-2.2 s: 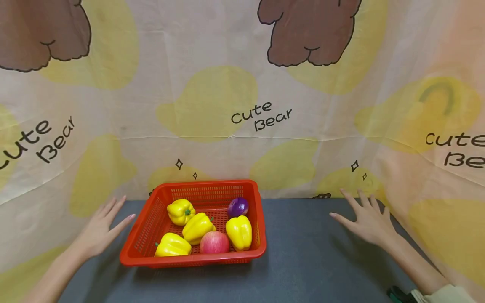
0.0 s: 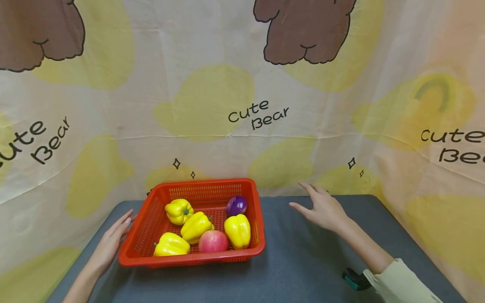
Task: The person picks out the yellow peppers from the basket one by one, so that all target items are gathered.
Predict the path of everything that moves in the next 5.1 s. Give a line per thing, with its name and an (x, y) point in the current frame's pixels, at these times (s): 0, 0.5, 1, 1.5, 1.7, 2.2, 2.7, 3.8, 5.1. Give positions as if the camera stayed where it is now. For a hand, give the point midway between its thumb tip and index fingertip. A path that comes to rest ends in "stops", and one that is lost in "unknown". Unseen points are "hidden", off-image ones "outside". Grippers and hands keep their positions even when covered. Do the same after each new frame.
right hand: (292, 192) (281, 192) (270, 194) (258, 195) (255, 196) (246, 199) (239, 202) (229, 206) (222, 217)

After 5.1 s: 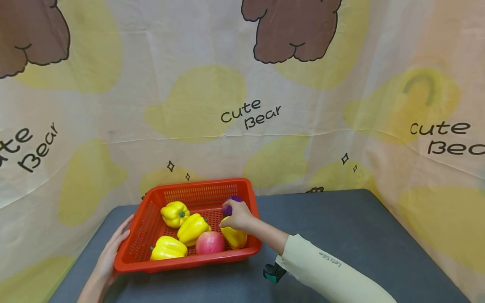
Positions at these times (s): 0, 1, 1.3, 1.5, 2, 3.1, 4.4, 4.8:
yellow bell pepper: (234, 233) (232, 233) (231, 231) (231, 229) (229, 223) (230, 216) (243, 211) (250, 209)
right hand: (219, 218) (218, 226) (217, 223) (218, 220) (216, 213) (221, 205) (237, 199) (245, 197)

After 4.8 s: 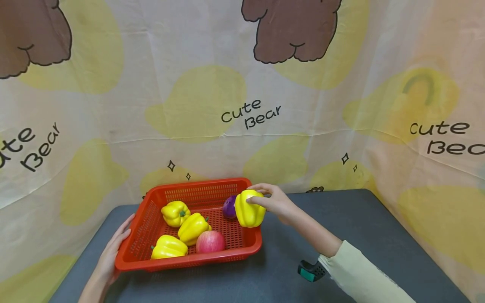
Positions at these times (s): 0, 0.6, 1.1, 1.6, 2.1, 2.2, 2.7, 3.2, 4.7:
yellow bell pepper: (250, 209) (254, 205) (256, 204) (258, 204) (259, 204) (259, 204) (263, 202) (267, 200) (281, 203)
right hand: (245, 196) (251, 195) (254, 195) (258, 196) (260, 196) (261, 196) (265, 195) (271, 193) (286, 197)

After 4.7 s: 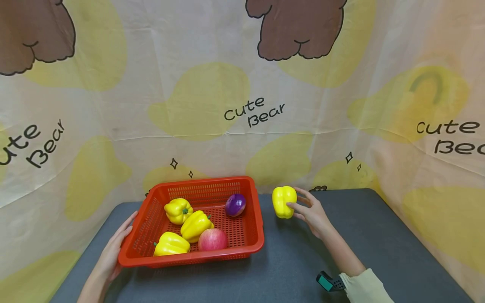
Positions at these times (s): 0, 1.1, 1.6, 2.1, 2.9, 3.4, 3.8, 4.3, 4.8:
yellow bell pepper: (284, 202) (284, 208) (282, 210) (280, 211) stops
right hand: (289, 196) (288, 203) (286, 203) (283, 205) (282, 207) (283, 208) (284, 207) (289, 206) (292, 202)

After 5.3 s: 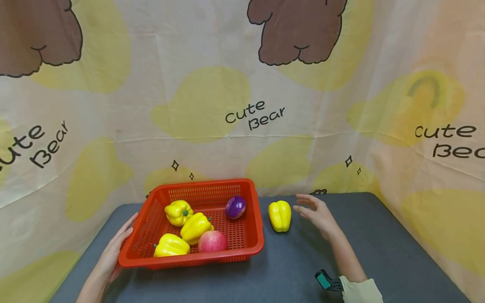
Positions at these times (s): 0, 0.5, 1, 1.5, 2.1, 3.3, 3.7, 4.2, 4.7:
right hand: (293, 202) (294, 197) (290, 194) (283, 195) (274, 197) (237, 184) (227, 182) (219, 181) (211, 188)

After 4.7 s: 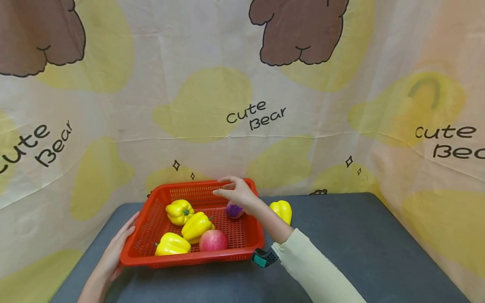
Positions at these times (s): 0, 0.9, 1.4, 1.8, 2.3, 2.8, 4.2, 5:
yellow bell pepper: (197, 227) (197, 227) (197, 227) (197, 227) (197, 227) (197, 227) (198, 225) (199, 216)
right hand: (212, 187) (203, 200) (199, 204) (195, 208) (194, 208) (192, 211) (193, 220) (194, 211)

